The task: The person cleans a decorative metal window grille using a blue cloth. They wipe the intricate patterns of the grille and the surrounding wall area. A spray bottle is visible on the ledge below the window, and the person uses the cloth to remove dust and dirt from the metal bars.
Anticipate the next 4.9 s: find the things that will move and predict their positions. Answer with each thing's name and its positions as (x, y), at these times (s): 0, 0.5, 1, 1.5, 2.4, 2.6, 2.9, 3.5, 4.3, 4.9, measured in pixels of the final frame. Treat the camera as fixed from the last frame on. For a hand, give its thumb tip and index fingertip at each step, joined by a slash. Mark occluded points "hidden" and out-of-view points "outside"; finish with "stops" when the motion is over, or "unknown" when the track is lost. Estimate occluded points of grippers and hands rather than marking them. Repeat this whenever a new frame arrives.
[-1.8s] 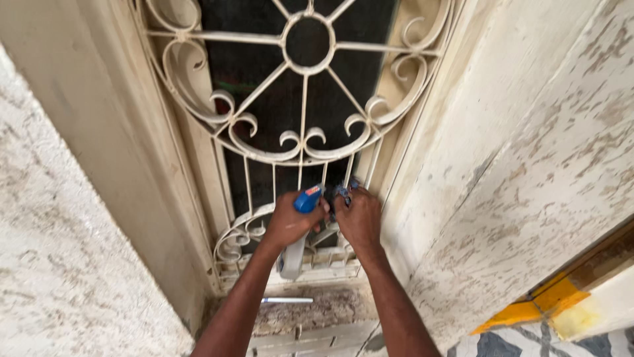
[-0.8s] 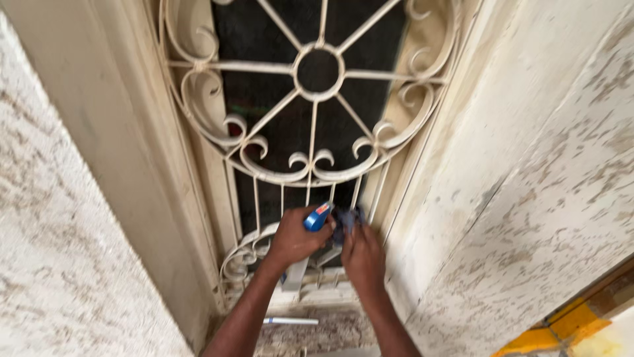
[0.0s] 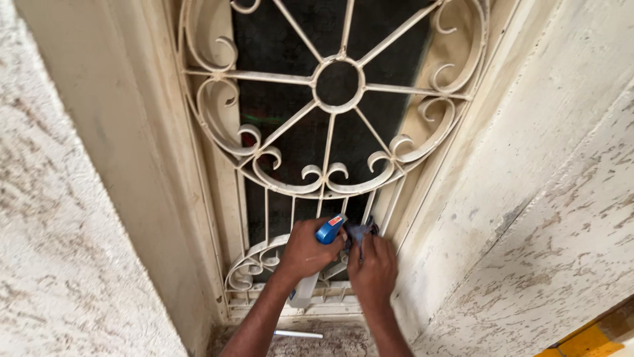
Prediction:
spray bottle with blue nozzle: (316, 262) (313, 259) (314, 258) (314, 257) (317, 259) (315, 257) (310, 259) (289, 267) (291, 279) (293, 273)
blue striped cloth: (362, 233) (360, 239) (375, 193) (359, 221) (359, 216) (359, 216) (356, 219) (358, 226) (339, 202) (340, 207)
left hand: (344, 234)/(340, 234) (342, 233)/(340, 233) (341, 235)/(341, 234) (340, 237)/(342, 235) (356, 226)/(341, 234) (349, 221)/(336, 235) (340, 224)/(330, 236) (314, 237)/(308, 224) (314, 253)/(310, 219) (315, 252)/(309, 217)
right hand: (356, 241)/(363, 232) (347, 254)/(357, 240) (372, 199)/(383, 189) (365, 225)/(361, 217) (358, 228)/(366, 208) (358, 228)/(364, 209) (356, 229)/(364, 211) (357, 237)/(372, 219) (343, 209)/(346, 207) (337, 224)/(342, 220)

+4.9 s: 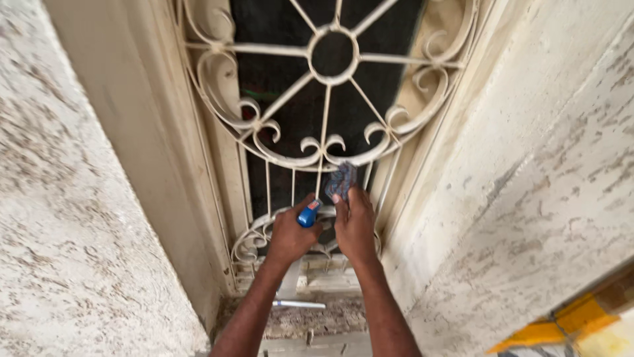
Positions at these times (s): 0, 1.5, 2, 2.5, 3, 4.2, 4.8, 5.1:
spray bottle with blue nozzle: (296, 245) (298, 246) (297, 249) (297, 247) (296, 248) (295, 254) (292, 249) (266, 236)
blue striped cloth: (341, 181) (342, 177) (336, 184) (346, 168) (387, 189) (362, 223) (376, 191) (364, 239)
left hand: (316, 224)/(311, 193) (318, 225)/(311, 194) (317, 222)/(308, 192) (317, 225)/(310, 193) (318, 225)/(309, 194) (316, 229)/(306, 195) (311, 228)/(310, 206) (299, 201)/(289, 211)
right hand: (337, 198)/(342, 194) (339, 176)/(358, 163) (334, 195)/(340, 196) (340, 177)/(342, 181) (381, 198)/(386, 192) (369, 242)/(364, 219) (374, 214)/(384, 190) (366, 263)/(370, 234)

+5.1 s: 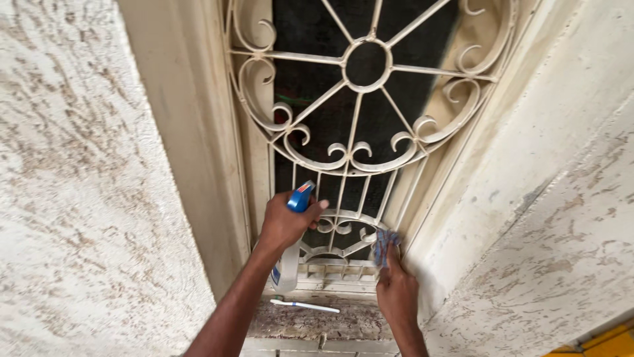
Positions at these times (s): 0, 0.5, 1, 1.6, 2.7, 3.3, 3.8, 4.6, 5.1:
spray bottle with blue nozzle: (290, 236) (281, 240) (266, 227) (269, 226) (274, 230) (275, 229) (276, 232) stops
blue striped cloth: (385, 246) (355, 250) (326, 184) (313, 186) (316, 219) (308, 213) (317, 203) (316, 182) (307, 183)
left hand: (324, 204)/(314, 213) (319, 211)/(305, 218) (292, 195)/(288, 197) (291, 198)/(283, 195) (294, 201)/(285, 198) (293, 201)/(285, 196) (291, 206)/(286, 195) stops
right hand: (386, 271)/(391, 242) (355, 267)/(363, 245) (319, 194)/(327, 181) (311, 206)/(319, 190) (321, 239)/(317, 220) (335, 228)/(324, 211) (319, 217)/(338, 188) (319, 189)/(324, 183) (307, 183)/(309, 185)

